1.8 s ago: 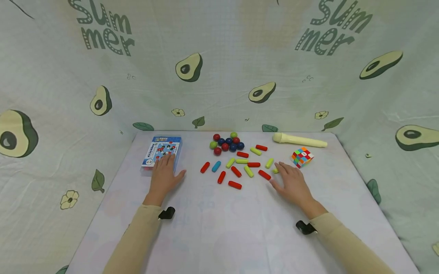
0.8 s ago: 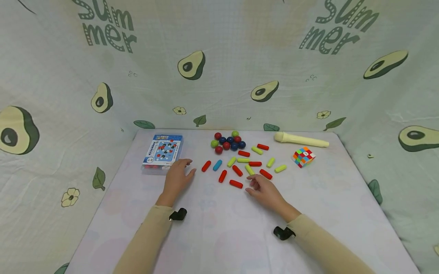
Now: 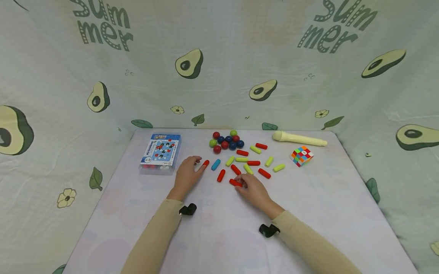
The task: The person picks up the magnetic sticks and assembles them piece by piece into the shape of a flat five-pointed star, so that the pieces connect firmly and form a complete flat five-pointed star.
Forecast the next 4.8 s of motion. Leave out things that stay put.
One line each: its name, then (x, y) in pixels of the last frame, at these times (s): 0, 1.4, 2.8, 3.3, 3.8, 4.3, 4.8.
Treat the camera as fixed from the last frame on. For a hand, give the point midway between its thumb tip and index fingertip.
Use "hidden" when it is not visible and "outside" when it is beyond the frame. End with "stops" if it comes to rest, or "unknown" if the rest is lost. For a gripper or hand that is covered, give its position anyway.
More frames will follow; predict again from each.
red magnetic stick: (235, 183) (240, 185) (242, 186) stops
red magnetic ball: (217, 149) (217, 148) (223, 154) (228, 162) (232, 172) (235, 178) (236, 180)
left hand: (203, 164) (218, 149) (224, 154) (229, 163) (233, 173) (237, 179) (238, 181)
right hand: (237, 187) (239, 188) (242, 188) stops

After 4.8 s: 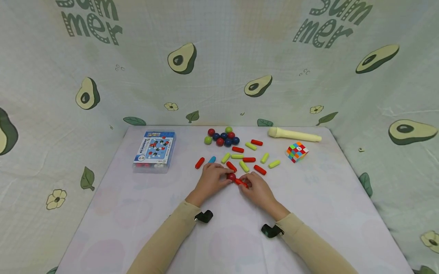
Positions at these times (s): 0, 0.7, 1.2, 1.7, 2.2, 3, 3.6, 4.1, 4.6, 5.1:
red magnetic stick: (217, 173) (217, 173) (216, 173) (216, 172) (217, 172) (217, 174) (221, 179) stops
left hand: (234, 178) (230, 175) (225, 172) (222, 172) (221, 172) (220, 175) (224, 181) stops
right hand: (241, 185) (241, 185) (240, 185) (239, 182) (236, 180) (234, 178) (233, 178) (233, 178) (236, 180) (236, 181)

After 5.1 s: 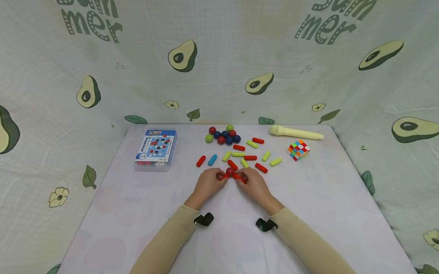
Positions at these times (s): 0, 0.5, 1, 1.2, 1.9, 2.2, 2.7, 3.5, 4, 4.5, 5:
left hand: (227, 180) (226, 180) (227, 180) (226, 180) (226, 180) (226, 179) (219, 169) (207, 146) (207, 140) stops
right hand: (238, 179) (237, 179) (237, 179) (237, 179) (235, 175) (231, 173) (230, 171) (232, 168) stops

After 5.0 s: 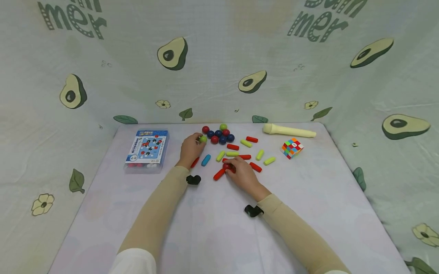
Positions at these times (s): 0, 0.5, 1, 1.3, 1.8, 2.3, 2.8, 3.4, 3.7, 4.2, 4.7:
green magnetic ball: (203, 139) (203, 144) (208, 156) (209, 165) (208, 177) (211, 181) (212, 181) (211, 181) (210, 181) (210, 181) hidden
left hand: (203, 140) (205, 144) (209, 156) (212, 166) (211, 179) (213, 183) (214, 184) (214, 184) (213, 183) (213, 183) (219, 172)
right hand: (226, 168) (226, 168) (227, 168) (227, 168) (227, 168) (227, 167) (227, 168) (231, 171) (234, 174) stops

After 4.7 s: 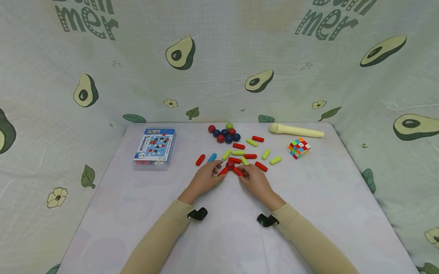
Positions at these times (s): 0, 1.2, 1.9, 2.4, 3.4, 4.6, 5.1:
right hand: (239, 175) (238, 174) (238, 174) (245, 171) (244, 142) (238, 136) (239, 139)

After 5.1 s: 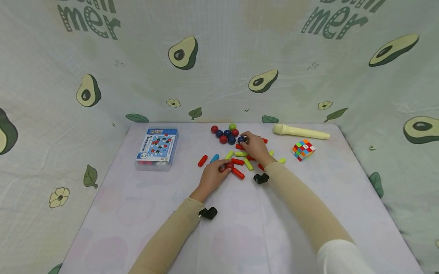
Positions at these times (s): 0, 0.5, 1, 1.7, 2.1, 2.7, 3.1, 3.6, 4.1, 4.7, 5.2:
dark blue magnetic ball: (241, 140) (243, 146) (246, 158) (249, 180) stops
left hand: (232, 167) (232, 167) (232, 167) (232, 167) (233, 167) (233, 166) (235, 163) (231, 164) (230, 165) (230, 164) (224, 173)
right hand: (242, 140) (243, 147) (247, 159) (250, 181) (249, 184) (247, 185) (248, 181) (250, 180) (260, 174) (264, 171) (264, 170)

